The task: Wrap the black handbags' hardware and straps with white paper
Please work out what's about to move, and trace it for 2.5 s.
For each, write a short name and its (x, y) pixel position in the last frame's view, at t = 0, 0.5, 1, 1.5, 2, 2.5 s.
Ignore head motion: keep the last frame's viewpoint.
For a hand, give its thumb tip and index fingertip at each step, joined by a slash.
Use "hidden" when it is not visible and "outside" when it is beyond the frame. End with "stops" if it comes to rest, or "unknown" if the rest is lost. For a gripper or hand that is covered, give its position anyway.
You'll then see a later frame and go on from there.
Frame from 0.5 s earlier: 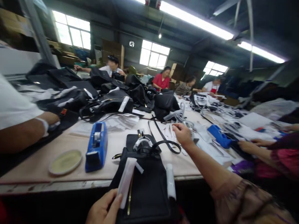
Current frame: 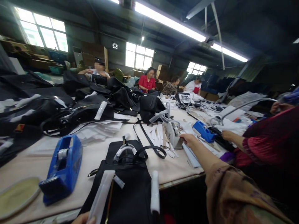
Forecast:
folded white paper wrap: (100, 210) (104, 208) (109, 206) (107, 210) (105, 216) outside

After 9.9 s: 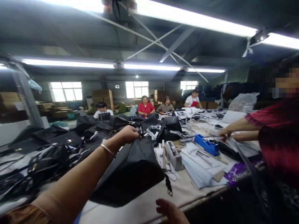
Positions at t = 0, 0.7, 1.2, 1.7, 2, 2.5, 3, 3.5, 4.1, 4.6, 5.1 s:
black handbag with gold zipper: (130, 171) outside outside outside outside outside stops
left hand: (138, 136)/(136, 136) outside outside (105, 219)/outside outside (146, 208)/(151, 216) (148, 221)/outside (137, 210)/(143, 223) (132, 215)/outside (131, 218)/outside (128, 216)/outside

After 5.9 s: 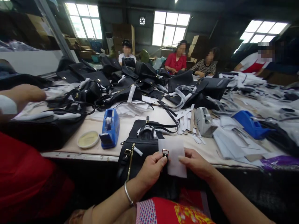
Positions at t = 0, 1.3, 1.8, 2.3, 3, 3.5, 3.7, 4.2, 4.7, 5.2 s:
white paper sheet: (174, 157) (169, 169) (167, 162) (165, 162) (172, 166) (171, 166) (171, 160) (171, 161) (173, 155) (171, 159)
left hand: (168, 158)/(172, 163) (167, 157)/(167, 148) (168, 143)/(168, 149) (165, 148)/(168, 149) (170, 155)/(173, 162) (171, 158)/(174, 166) (174, 157)/(174, 165) (174, 157)/(171, 168) (176, 153)/(172, 164) (175, 155)/(172, 167)
right hand: (180, 155)/(172, 155) (166, 166)/(165, 169) (170, 156)/(162, 154) (168, 151)/(163, 151) (176, 161)/(173, 164) (170, 152)/(170, 156) (170, 151)/(172, 156) (213, 122)/(212, 126) (214, 119)/(213, 121) (203, 129)/(206, 135)

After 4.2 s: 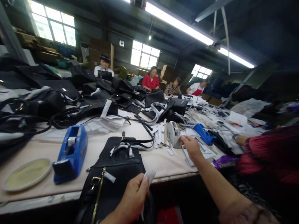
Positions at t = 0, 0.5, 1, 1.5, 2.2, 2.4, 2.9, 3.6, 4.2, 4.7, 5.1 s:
white paper sheet: (148, 182) (151, 171) (147, 178) (153, 184) (148, 188) (143, 190) (148, 187) (153, 189) (151, 184) (153, 180) (153, 183)
left hand: (150, 176)/(147, 191) (152, 171)/(148, 186) (150, 174)/(148, 189) (155, 188)/(153, 190) (151, 179)/(155, 182) (147, 176)/(152, 180) (151, 176)/(156, 175) (151, 198)/(150, 212) (150, 194)/(149, 209) (152, 189)/(149, 203) (151, 192)/(150, 207)
right hand: (180, 136)/(179, 139) (181, 132)/(181, 134) (173, 143)/(176, 148) (153, 178)/(158, 190) (153, 179)/(157, 174) (150, 176)/(151, 179) (151, 176)/(151, 183) (150, 197)/(150, 196) (174, 142)/(172, 144) (181, 131)/(182, 132) unknown

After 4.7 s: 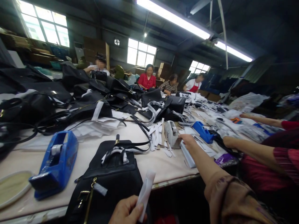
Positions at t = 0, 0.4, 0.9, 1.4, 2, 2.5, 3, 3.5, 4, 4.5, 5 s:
white paper sheet: (146, 193) (146, 197) (150, 200) (146, 205) (140, 208) (140, 203) (139, 213) (142, 196) hidden hidden hidden
white paper sheet: hidden hidden hidden hidden hidden hidden hidden hidden hidden (101, 144) (118, 201)
left hand: (146, 202)/(144, 217) (145, 205)/(144, 223) (145, 216)/(146, 217) (143, 218)/(144, 220) (139, 220)/(147, 223) (114, 220)/(116, 212) outside (102, 216)/(106, 220) unknown

